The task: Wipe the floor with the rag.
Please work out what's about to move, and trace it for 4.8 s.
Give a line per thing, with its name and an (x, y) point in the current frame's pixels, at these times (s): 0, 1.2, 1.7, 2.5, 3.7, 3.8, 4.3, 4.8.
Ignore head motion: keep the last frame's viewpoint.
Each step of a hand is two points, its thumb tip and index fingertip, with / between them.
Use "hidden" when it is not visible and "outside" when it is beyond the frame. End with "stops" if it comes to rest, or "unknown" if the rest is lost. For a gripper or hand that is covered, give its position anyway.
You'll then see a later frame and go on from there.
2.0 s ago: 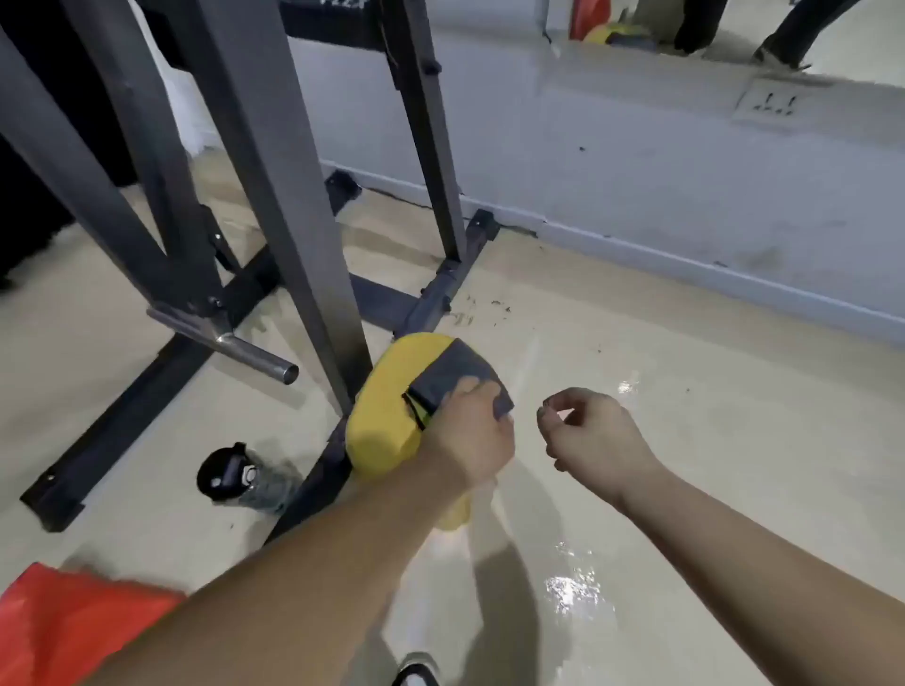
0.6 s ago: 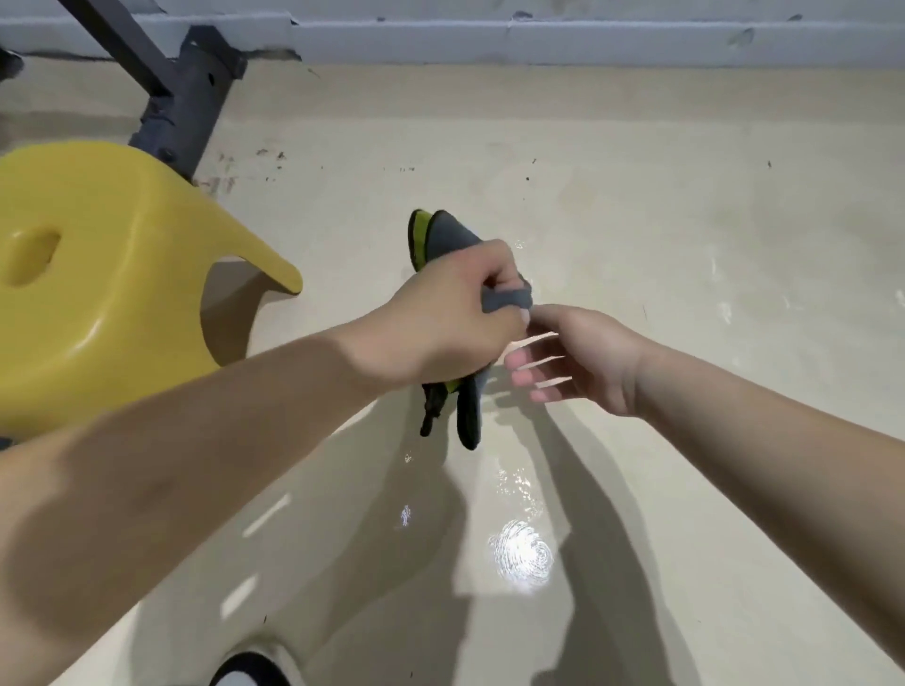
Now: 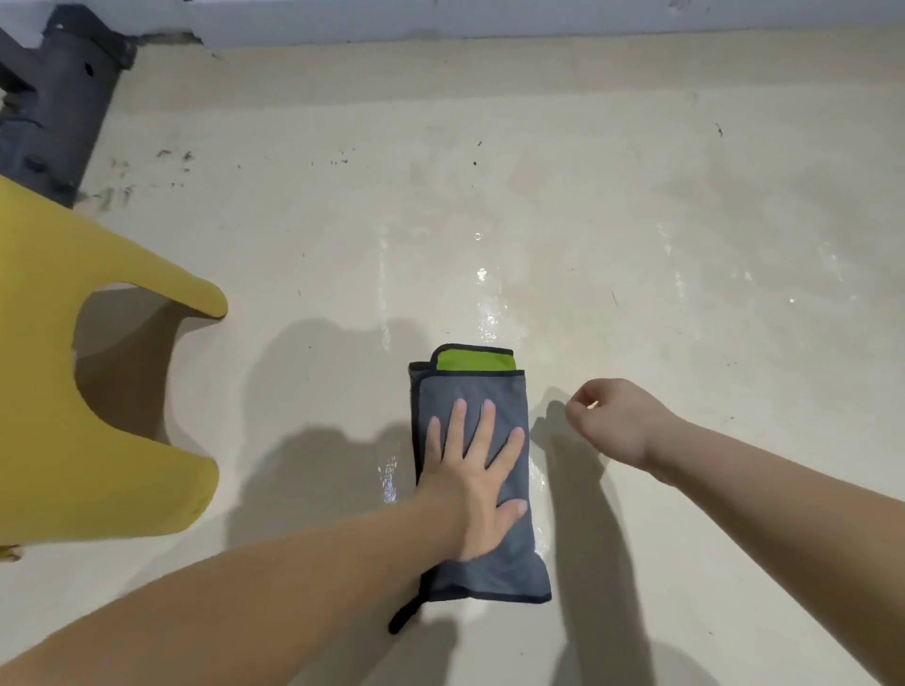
gray and green rag: (478, 475) (310, 475) (325, 528) (436, 429) (485, 295) (490, 308) (386, 276) (399, 222)
left hand: (524, 499)/(516, 427) (364, 485)/(336, 422) (345, 573)/(357, 497) (481, 455)/(474, 391) (520, 321)/(515, 270) (498, 316)/(518, 292) (333, 236)/(349, 226) (261, 192)/(243, 169)
right hand: (572, 405)/(570, 418) (468, 424)/(474, 407) (448, 475)/(456, 457) (519, 381)/(516, 367) (542, 295)/(537, 256) (510, 296)/(499, 250) (347, 290)/(370, 263) (361, 224)/(394, 185)

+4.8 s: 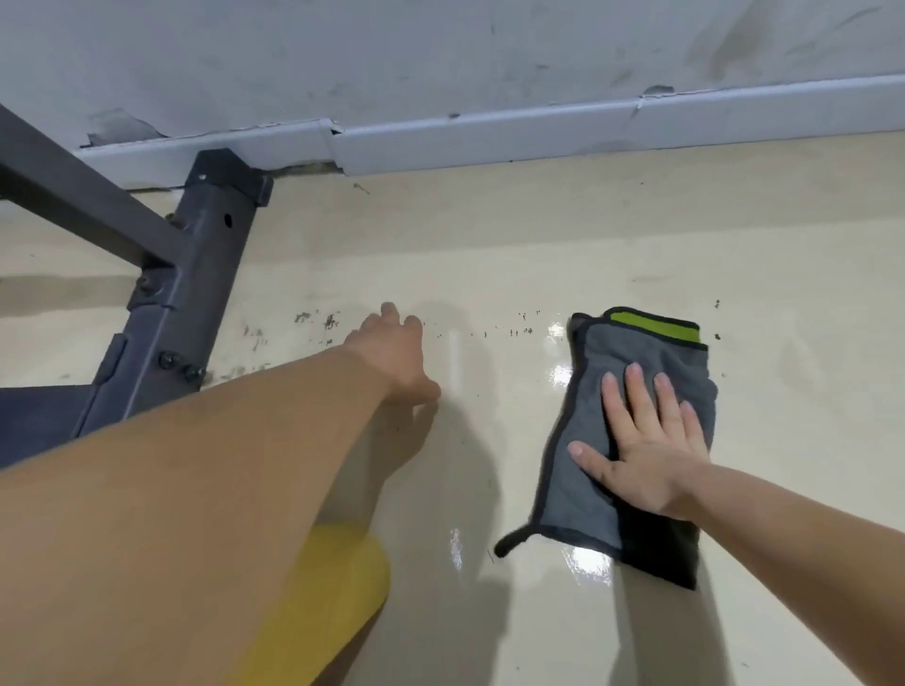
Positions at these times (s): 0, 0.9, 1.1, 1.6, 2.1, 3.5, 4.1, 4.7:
gray and green rag: (629, 438) (476, 286) (442, 348) (493, 253) (589, 315) (900, 598) outside outside
left hand: (431, 386)/(404, 347) (394, 361)/(318, 304) (394, 363)/(319, 305) (396, 358)/(317, 303) (398, 361)/(316, 299) outside outside (826, 639)/(744, 474)
right hand: (572, 439)/(609, 373) (419, 303)/(451, 255) (432, 396)/(406, 339) (433, 252)/(491, 227) (524, 325)/(572, 285) outside outside outside

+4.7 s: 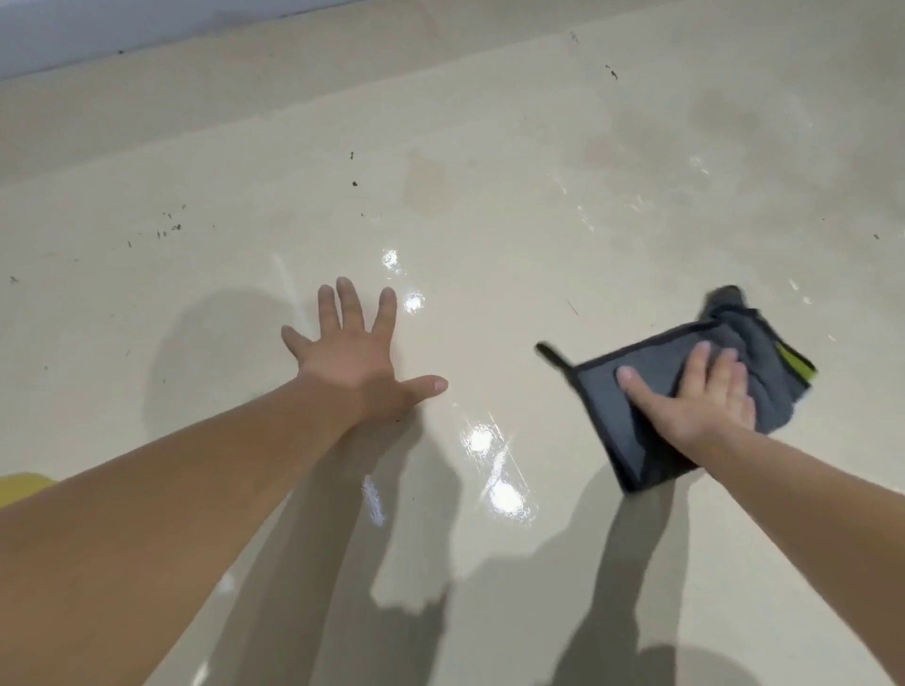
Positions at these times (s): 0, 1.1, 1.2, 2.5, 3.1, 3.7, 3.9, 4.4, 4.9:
gray and green rag: (690, 396) (422, 359) (395, 322) (264, 99) (340, 278) (508, 348) (545, 361) (597, 383) (685, 389)
left hand: (443, 378)/(382, 287) (271, 300)/(214, 214) (256, 277)/(184, 191) (255, 255)/(181, 171) (252, 254)/(174, 166) (482, 397)/(497, 301) (546, 370)/(542, 336) (642, 396)/(609, 348) (741, 401)/(707, 347)
right hand: (618, 368)/(701, 350) (369, 408)/(359, 332) (346, 365)/(334, 294) (214, 111)/(236, 74) (315, 326)/(311, 265) (490, 398)/(482, 328) (605, 427)/(588, 362) (789, 443)/(774, 445) outside

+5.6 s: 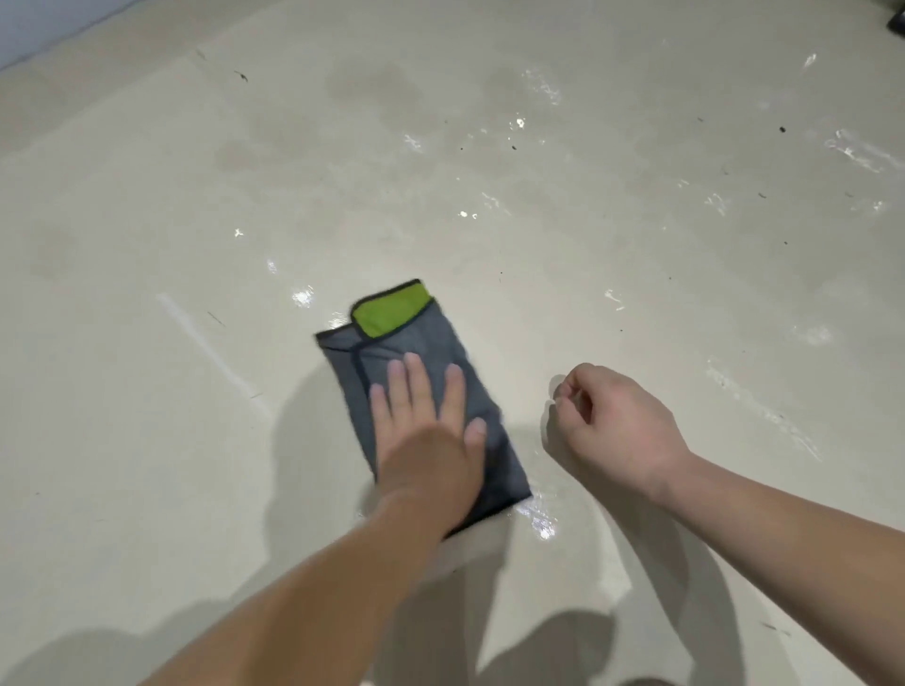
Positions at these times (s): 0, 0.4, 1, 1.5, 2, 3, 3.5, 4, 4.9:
gray and green rag: (421, 410) (577, 494) (576, 397) (798, 414) (511, 325) (386, 303) (386, 303) (290, 198) (162, 202)
left hand: (473, 416)/(447, 362) (600, 538)/(624, 469) (547, 398)/(567, 383) (603, 409)/(613, 402) (451, 363)/(456, 320) (336, 312)/(332, 301) (458, 312)/(407, 252) (334, 204)/(314, 165) (193, 201)/(185, 174)
right hand: (568, 400)/(570, 406) (661, 442)/(669, 439) (583, 434)/(624, 371) (739, 401)/(837, 390) (474, 363)/(498, 299) (371, 341)/(357, 286) (461, 234)/(453, 229) (379, 207)/(379, 193) (241, 167)/(243, 142)

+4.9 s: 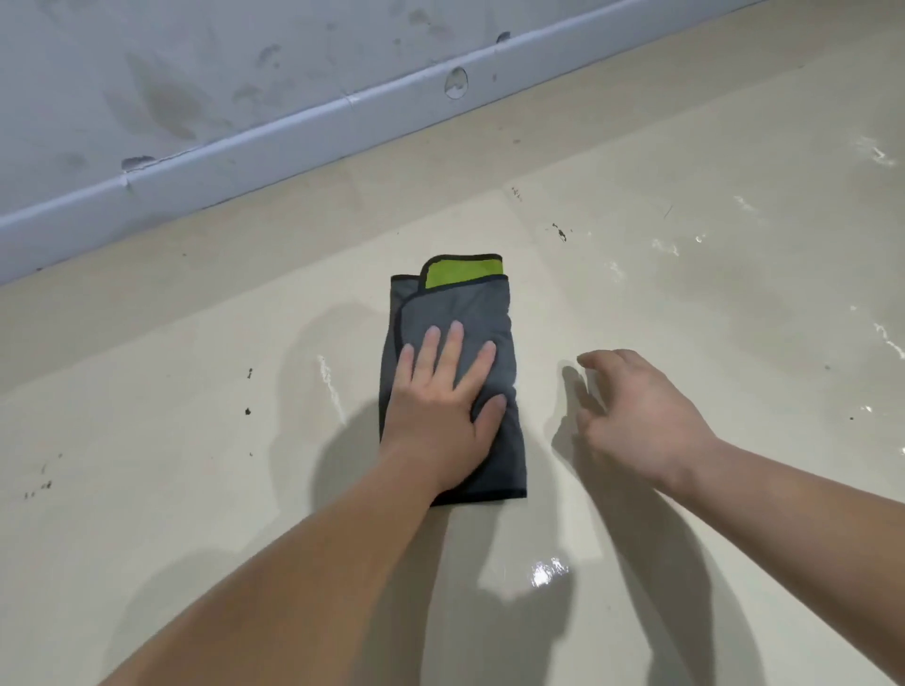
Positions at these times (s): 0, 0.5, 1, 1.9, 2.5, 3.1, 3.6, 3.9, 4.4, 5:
gray and green rag: (452, 379) (446, 415) (379, 245) (369, 300) (692, 511) (650, 476) (573, 327) (526, 361) (872, 495) outside
left hand: (493, 396)/(482, 346) (489, 397)/(462, 324) (401, 217)/(373, 186) (398, 278)/(371, 245) (720, 554)/(739, 500) (483, 383)/(456, 333) (453, 432)/(396, 323) (449, 433)/(393, 324) (712, 461)/(721, 395) outside
right hand: (584, 397)/(581, 351) (519, 385)/(519, 321) (525, 384)/(519, 329) (556, 379)/(550, 367) (776, 468)/(758, 446) (582, 499)/(622, 416) (476, 337)/(539, 283) (501, 424)/(494, 349) (851, 568)/(839, 459) outside

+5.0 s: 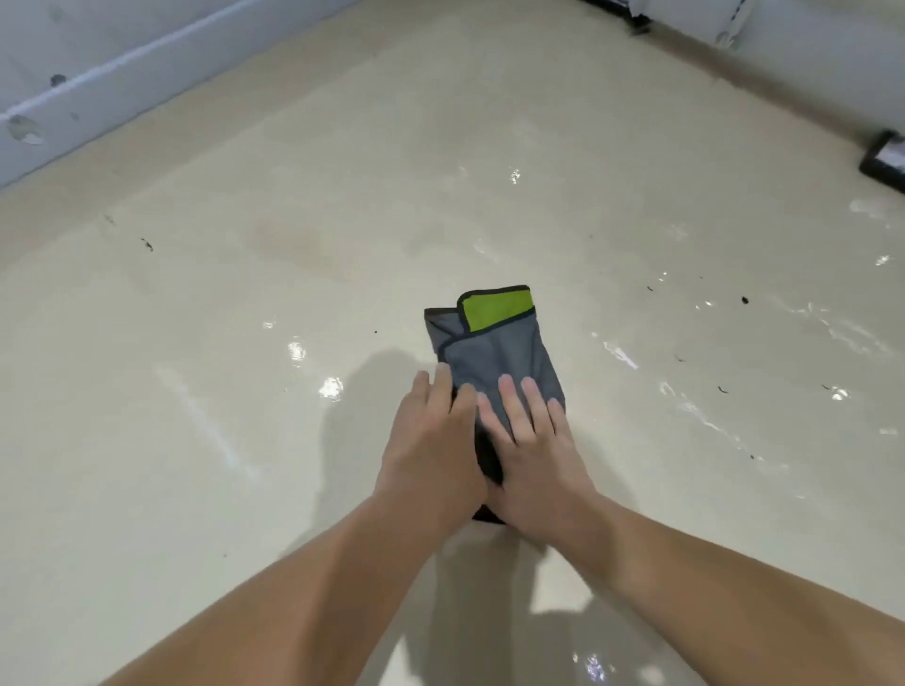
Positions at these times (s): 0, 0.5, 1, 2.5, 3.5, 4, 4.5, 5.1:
gray and green rag: (495, 403) (548, 398) (715, 547) (797, 464) outside (739, 489) (580, 387) (408, 313)
left hand: (457, 431)/(466, 399) (583, 390)/(576, 343) (745, 583)/(777, 559) (738, 452)/(744, 423) outside (742, 523)/(748, 476) (599, 395)/(604, 345) (427, 339)/(433, 282)
right hand: (466, 471)/(481, 415) (732, 494)/(709, 466) (849, 563)/(861, 549) (744, 445)/(784, 414) outside (860, 487)/(851, 467) (657, 349)/(646, 352) (492, 282)/(496, 280)

